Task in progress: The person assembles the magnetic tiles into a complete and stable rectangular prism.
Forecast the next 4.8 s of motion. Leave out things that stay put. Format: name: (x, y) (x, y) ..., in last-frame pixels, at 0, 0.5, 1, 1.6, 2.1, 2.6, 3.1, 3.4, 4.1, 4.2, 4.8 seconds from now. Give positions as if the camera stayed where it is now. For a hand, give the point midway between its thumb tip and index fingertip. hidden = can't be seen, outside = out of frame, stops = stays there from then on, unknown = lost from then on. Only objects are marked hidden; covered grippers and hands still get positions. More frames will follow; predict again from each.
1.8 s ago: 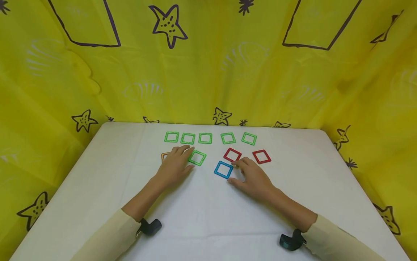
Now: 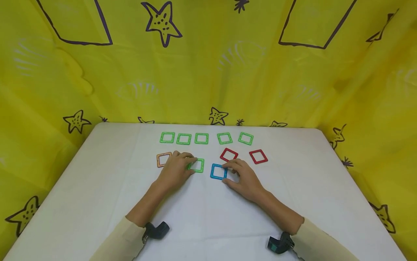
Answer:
green square magnetic tile: (196, 165) (197, 169) (200, 172) (202, 174) stops
left hand: (199, 166) (200, 169) (203, 173) (205, 175) (206, 175) (205, 175) (196, 166) (177, 156) (170, 162) stops

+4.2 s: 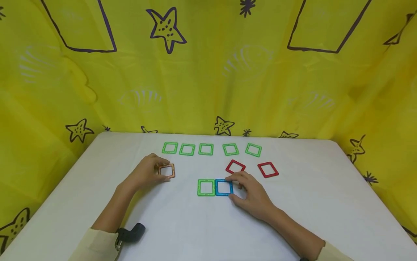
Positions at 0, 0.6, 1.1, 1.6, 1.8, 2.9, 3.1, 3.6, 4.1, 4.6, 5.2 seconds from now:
orange and blue square magnetic tile: (167, 171) (169, 168) (172, 166) (177, 166) (179, 167) (192, 174) (194, 175) (196, 179) stops
left hand: (171, 172) (174, 171) (176, 170) (181, 171) (183, 172) (195, 176) (197, 178) (199, 181) stops

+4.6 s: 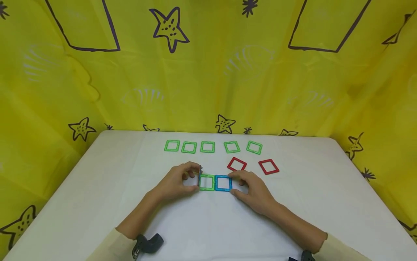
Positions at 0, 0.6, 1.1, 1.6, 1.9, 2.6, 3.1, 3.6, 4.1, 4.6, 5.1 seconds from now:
red square magnetic tile: (237, 165) (237, 165) (237, 165) (237, 166) (237, 166) (237, 166) (236, 166) (237, 166) (236, 166) (229, 170) (218, 177)
right hand: (233, 184) (233, 183) (249, 167) (248, 166) (248, 167) (246, 169) (245, 167) (246, 167) (246, 167) (239, 171) (228, 178)

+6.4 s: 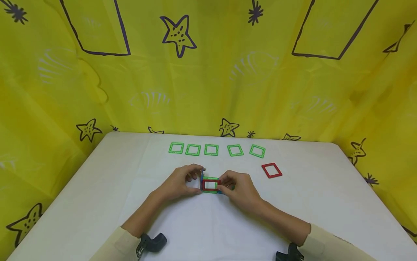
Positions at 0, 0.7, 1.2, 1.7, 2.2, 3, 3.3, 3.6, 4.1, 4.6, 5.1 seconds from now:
right hand: (221, 186) (220, 188) (219, 188) (220, 187) (219, 187) (236, 178) (251, 171) (260, 167) (273, 166) (278, 168) (275, 171)

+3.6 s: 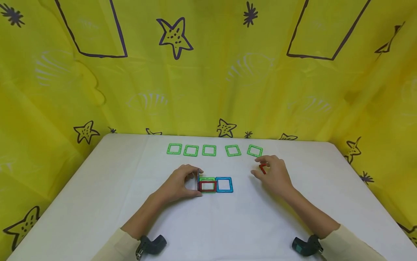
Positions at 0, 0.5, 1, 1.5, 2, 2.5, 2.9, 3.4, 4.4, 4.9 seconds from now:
red square magnetic tile: (269, 170) (269, 170) (270, 170) (269, 170) (269, 167) (266, 164) (264, 163) (257, 165) (241, 172) (234, 178)
right hand: (257, 166) (270, 166) (275, 168) (273, 170) (271, 168) (272, 166) (273, 164) (268, 165) (252, 172) (243, 176)

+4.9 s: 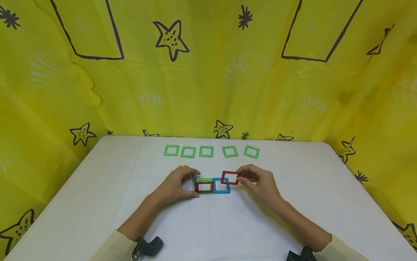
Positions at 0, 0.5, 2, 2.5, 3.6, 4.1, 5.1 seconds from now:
blue square magnetic tile: (222, 186) (222, 186) (222, 186) (222, 187) (213, 203) (213, 203) (209, 206)
orange and blue square magnetic tile: (195, 182) (195, 182) (196, 181) (197, 178) (204, 175) stops
red square magnetic tile: (231, 178) (226, 181) (222, 186) (222, 189) (205, 200) (205, 200) (201, 203)
right hand: (240, 176) (236, 180) (231, 189) (229, 199) (214, 218) (214, 218) (234, 183)

